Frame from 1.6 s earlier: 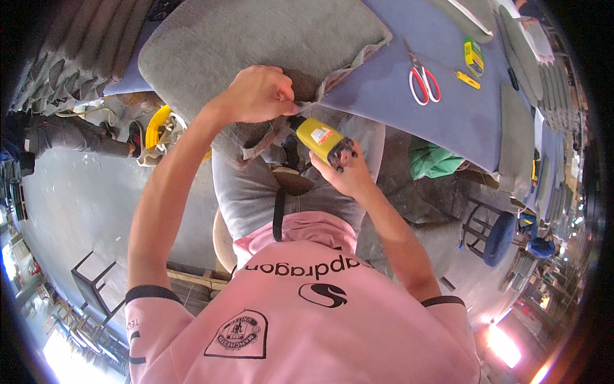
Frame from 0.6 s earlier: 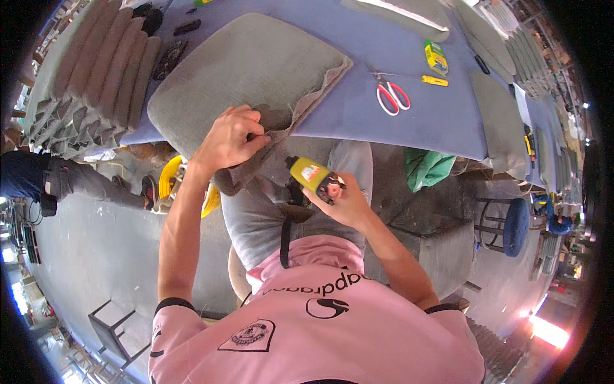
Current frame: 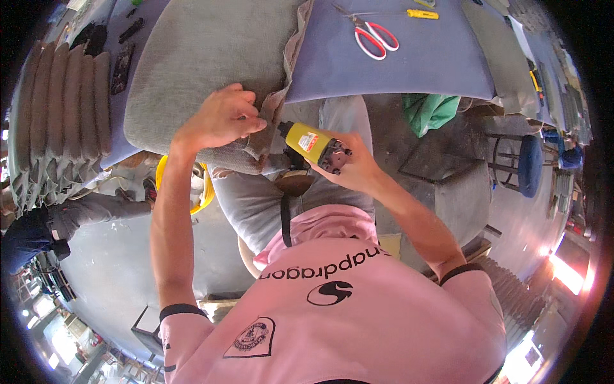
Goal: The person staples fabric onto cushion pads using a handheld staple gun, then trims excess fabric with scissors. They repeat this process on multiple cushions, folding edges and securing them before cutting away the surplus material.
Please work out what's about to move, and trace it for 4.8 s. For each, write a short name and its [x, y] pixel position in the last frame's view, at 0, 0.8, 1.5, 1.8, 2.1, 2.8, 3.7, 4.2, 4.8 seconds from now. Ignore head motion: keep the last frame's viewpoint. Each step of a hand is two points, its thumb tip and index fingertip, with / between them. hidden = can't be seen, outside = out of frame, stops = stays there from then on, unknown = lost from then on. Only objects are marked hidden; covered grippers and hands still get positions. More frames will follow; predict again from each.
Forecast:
grey fabric seat cushion: [211, 62] [214, 61] [218, 55] [215, 57] [211, 61] [206, 69] [197, 61] [190, 119] [253, 140]
yellow and black staple gun: [313, 145] [305, 142] [298, 153] [308, 153] [301, 158] [303, 165] [425, 56] [445, 54] [445, 54]
left hand: [260, 128]/[241, 130] [263, 128]/[248, 128] [263, 132]/[247, 132] [258, 140]/[241, 138] [257, 145]/[243, 141] [255, 142]/[235, 145] [241, 161]/[233, 121] [55, 286]/[56, 241] [162, 143]/[140, 135]
right hand: [313, 164]/[311, 135] [308, 162]/[303, 137] [303, 173]/[297, 152] [310, 172]/[304, 147] [305, 179]/[298, 158] [298, 193]/[303, 156] [413, 65]/[427, 43] [406, 57]/[409, 35] [345, 77]/[360, 54]

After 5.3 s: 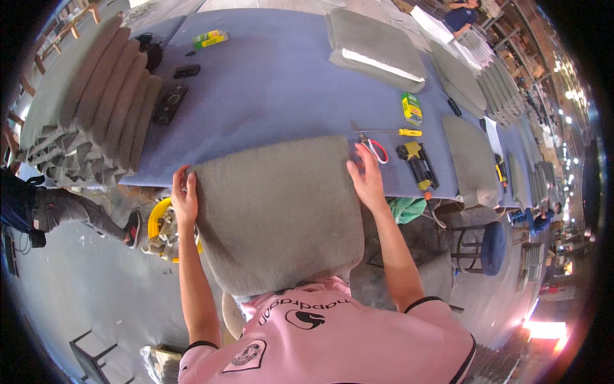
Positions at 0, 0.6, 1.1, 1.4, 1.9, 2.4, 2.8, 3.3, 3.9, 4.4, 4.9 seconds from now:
long yellow-handled screwdriver: [400, 132] [400, 132] [395, 127] [399, 100] [398, 86] [371, 97] [338, 99] [360, 74] [399, 86] [359, 114] [369, 107]
left hand: [191, 174]/[188, 166] [183, 170]/[182, 170] [300, 154]/[292, 134] [316, 157]/[308, 137] [314, 155]/[306, 136] [312, 155]/[308, 137] [310, 155]/[306, 137] [311, 156]/[307, 138] [311, 156]/[307, 138] [312, 157]/[307, 137] [206, 268]/[200, 259]
right hand: [347, 164]/[356, 147] [353, 132]/[349, 132] [398, 129]/[400, 126] [389, 105]/[393, 103] [400, 84]/[398, 83] [372, 89]/[370, 89] [331, 97]/[331, 103] [345, 81]/[342, 88] [373, 89]/[372, 91] [354, 120]/[356, 123] [322, 136]/[323, 123]

